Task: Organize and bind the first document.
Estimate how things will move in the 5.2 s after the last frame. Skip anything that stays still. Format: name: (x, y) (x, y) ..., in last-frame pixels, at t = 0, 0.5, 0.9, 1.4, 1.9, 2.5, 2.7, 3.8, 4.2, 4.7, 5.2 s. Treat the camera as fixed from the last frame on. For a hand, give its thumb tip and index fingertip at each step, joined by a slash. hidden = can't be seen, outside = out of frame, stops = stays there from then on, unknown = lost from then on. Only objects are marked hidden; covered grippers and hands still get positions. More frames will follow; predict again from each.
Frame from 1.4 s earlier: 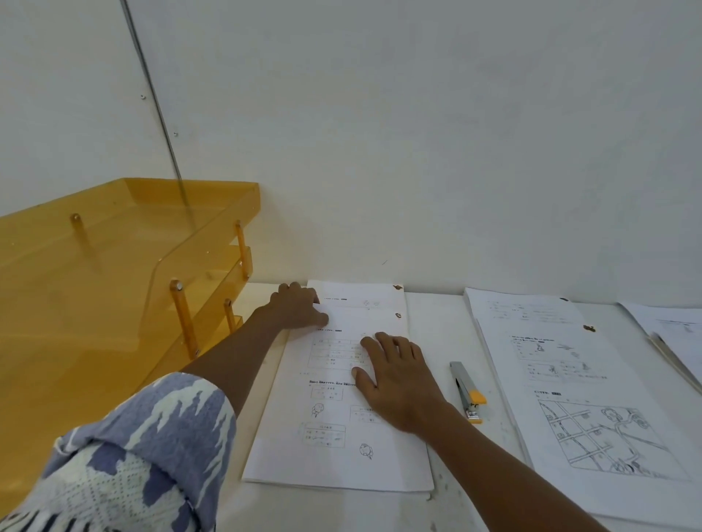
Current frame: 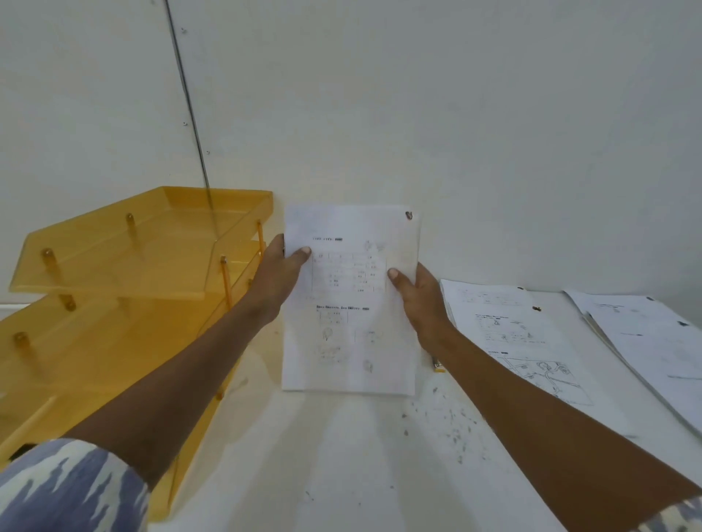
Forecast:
printed document with ring-shaped corner mark: (350, 298) (362, 305) (366, 310) (393, 408) (366, 344) (373, 342) (377, 343) (383, 428) (383, 434) stops
left hand: (304, 248)/(303, 238) (303, 290)/(311, 282) (309, 307)/(320, 294) (365, 314)/(354, 288) (287, 286)/(293, 273) (297, 323)/(299, 302) (297, 324)/(302, 303) (327, 358)/(336, 347) (331, 362)/(337, 346) stops
right hand: (394, 268)/(394, 259) (408, 295)/(413, 281) (411, 311)/(410, 290) (418, 344)/(402, 340) (446, 329)/(433, 318) (444, 338)/(439, 326) (448, 341)/(443, 327) (408, 373)/(404, 361) (378, 331)/(375, 301) (312, 332)/(323, 339) (312, 331)/(317, 337)

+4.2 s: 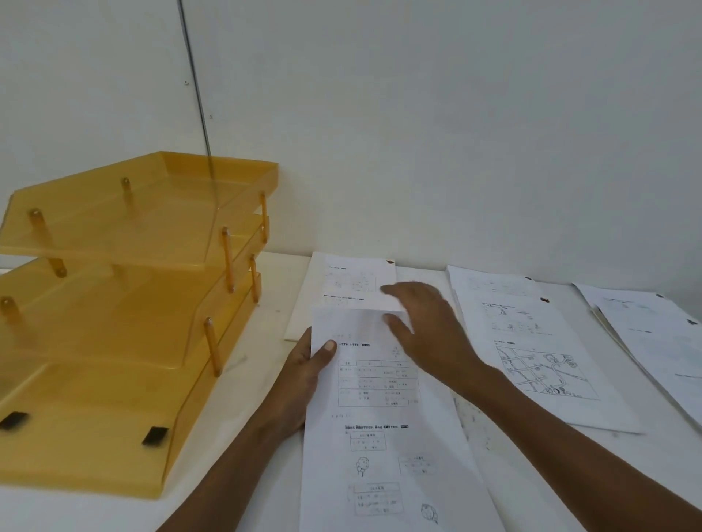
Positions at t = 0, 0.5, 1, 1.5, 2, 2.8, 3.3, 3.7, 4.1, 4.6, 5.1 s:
grey and orange stapler: (444, 336) (444, 336) (444, 336) (444, 336) hidden hidden hidden (442, 285) (371, 278) (359, 293) (357, 298)
left hand: (335, 344)/(341, 327) (340, 342)/(343, 322) (339, 343)/(341, 322) (336, 340)/(342, 327) (340, 345)/(348, 332) (346, 354)/(355, 348) (344, 356)/(356, 349) (345, 355)/(355, 348) (345, 353)/(354, 347) stops
right hand: (385, 315)/(384, 282) (316, 312)/(327, 319) (316, 311)/(321, 317) (324, 310)/(325, 316) (384, 322)/(389, 327) (340, 312)/(342, 317) (426, 318)/(452, 326) (438, 271)/(436, 279) (375, 261)/(371, 268) (357, 272)/(353, 289) (351, 302)/(357, 296)

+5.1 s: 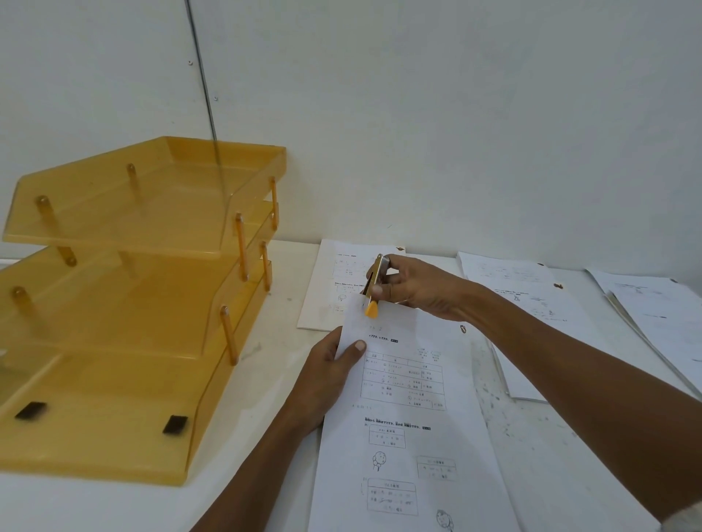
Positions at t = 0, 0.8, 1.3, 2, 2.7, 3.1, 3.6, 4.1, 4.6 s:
printed document with ring-shaped corner mark: (405, 414) (407, 415) (414, 424) (411, 426) (405, 427) (411, 406) (419, 384) (432, 388) (422, 403)
grey and orange stapler: (375, 285) (372, 288) (368, 295) (362, 301) (442, 312) (455, 320) stops
left hand: (361, 338)/(368, 331) (364, 340)/(368, 332) (369, 320)/(364, 321) (365, 331)/(355, 321) (348, 324)/(355, 332) (354, 288)/(367, 292) (371, 269)/(372, 250) (374, 276)/(369, 258) (364, 291)/(342, 285)
right hand: (368, 290)/(373, 284) (364, 290)/(367, 281) (359, 303)/(361, 291) (352, 305)/(358, 296) (442, 318)/(457, 315) (364, 287)/(367, 298) (400, 280)/(390, 280) (411, 283)/(398, 286) (385, 272)/(347, 292)

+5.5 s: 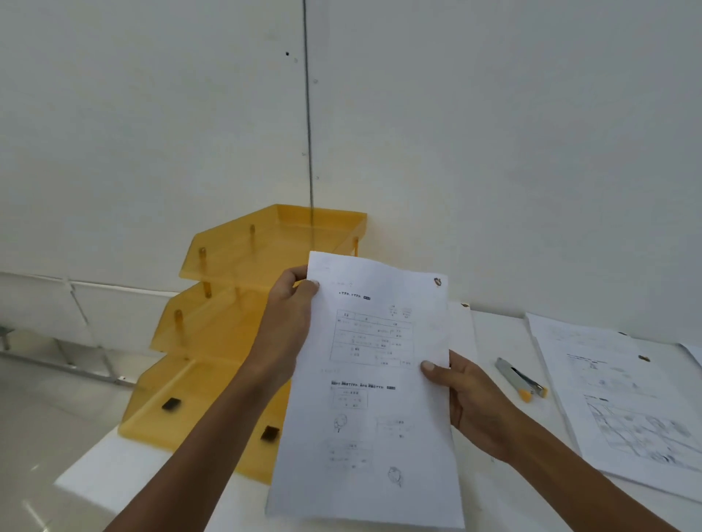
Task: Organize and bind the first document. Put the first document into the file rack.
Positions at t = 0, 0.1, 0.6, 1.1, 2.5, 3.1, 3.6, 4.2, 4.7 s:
printed document with ring-shaped corner mark: (371, 384) (366, 369) (297, 407) (147, 525) (229, 391) (240, 384) (240, 390) (222, 391) (222, 391)
left hand: (313, 279)/(325, 271) (321, 289)/(326, 284) (244, 370)/(257, 350) (89, 498)/(106, 481) (206, 429)/(236, 401) (220, 417)/(238, 383) (216, 413)/(227, 386) (379, 362)/(390, 361) (383, 342)/(379, 349)
right hand: (422, 364)/(406, 351) (420, 354)/(407, 340) (355, 385)/(342, 367) (215, 494)/(200, 470) (228, 455)/(226, 468) (256, 430)/(259, 397) (257, 431)/(251, 402) (408, 365)/(399, 366) (473, 364)/(478, 367)

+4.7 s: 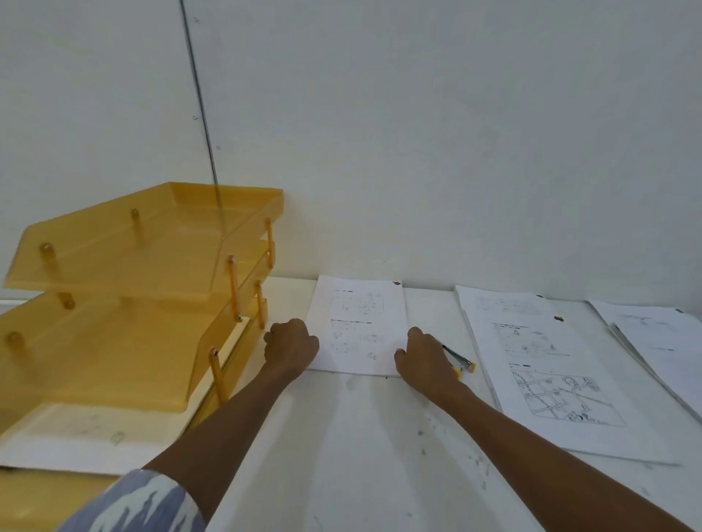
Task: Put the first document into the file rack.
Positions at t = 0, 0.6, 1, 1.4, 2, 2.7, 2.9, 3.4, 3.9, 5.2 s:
printed document with solid brown corner mark: (356, 324) (356, 322) (356, 297) (368, 305) (390, 300) (395, 309) (396, 321) (410, 393) (390, 322) (389, 335)
left hand: (308, 336)/(302, 344) (319, 314)/(308, 317) (304, 305)/(302, 294) (319, 301)/(314, 291) (328, 295)/(335, 281) (336, 320)/(343, 304) (341, 309)/(350, 292) (319, 301)/(332, 286) (307, 286)/(314, 279) (295, 315)/(306, 312)
right hand: (404, 348)/(408, 350) (402, 353)/(404, 352) (395, 325)/(413, 317) (416, 294)/(411, 279) (444, 308)/(439, 290) (447, 339)/(444, 313) (456, 340)/(445, 316) (469, 377)/(443, 373) (472, 281)/(509, 257) (466, 352)/(464, 341)

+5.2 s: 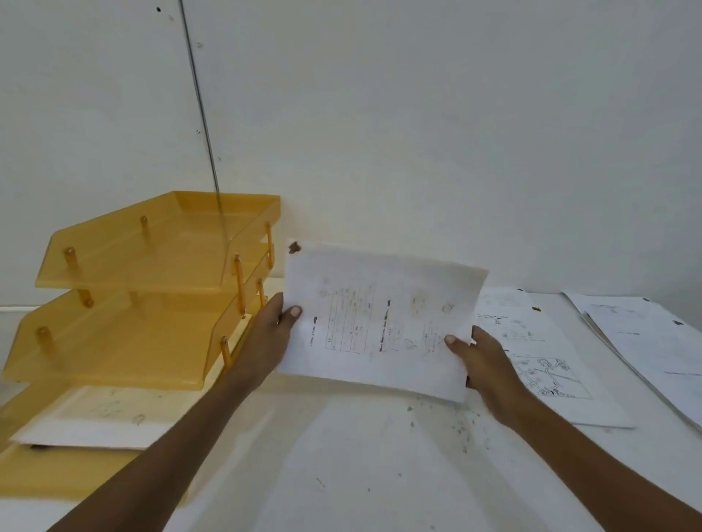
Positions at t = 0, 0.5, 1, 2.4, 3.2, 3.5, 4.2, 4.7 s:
printed document with solid brown corner mark: (380, 322) (397, 408) (382, 418) (388, 421) stops
grey and orange stapler: hidden hidden (438, 341) (438, 341) (441, 345) (431, 324) (366, 294) (362, 298)
left hand: (296, 306)/(305, 303) (338, 322)/(331, 328) (330, 344)/(331, 324) (340, 353)/(345, 346) (340, 362)/(350, 352) stops
right hand: (448, 335)/(446, 325) (400, 329)/(396, 334) (410, 364)/(401, 356) (324, 326)/(324, 330) (413, 330)/(432, 334) (421, 310)/(428, 315) (362, 277)/(356, 288) (358, 297)/(352, 301)

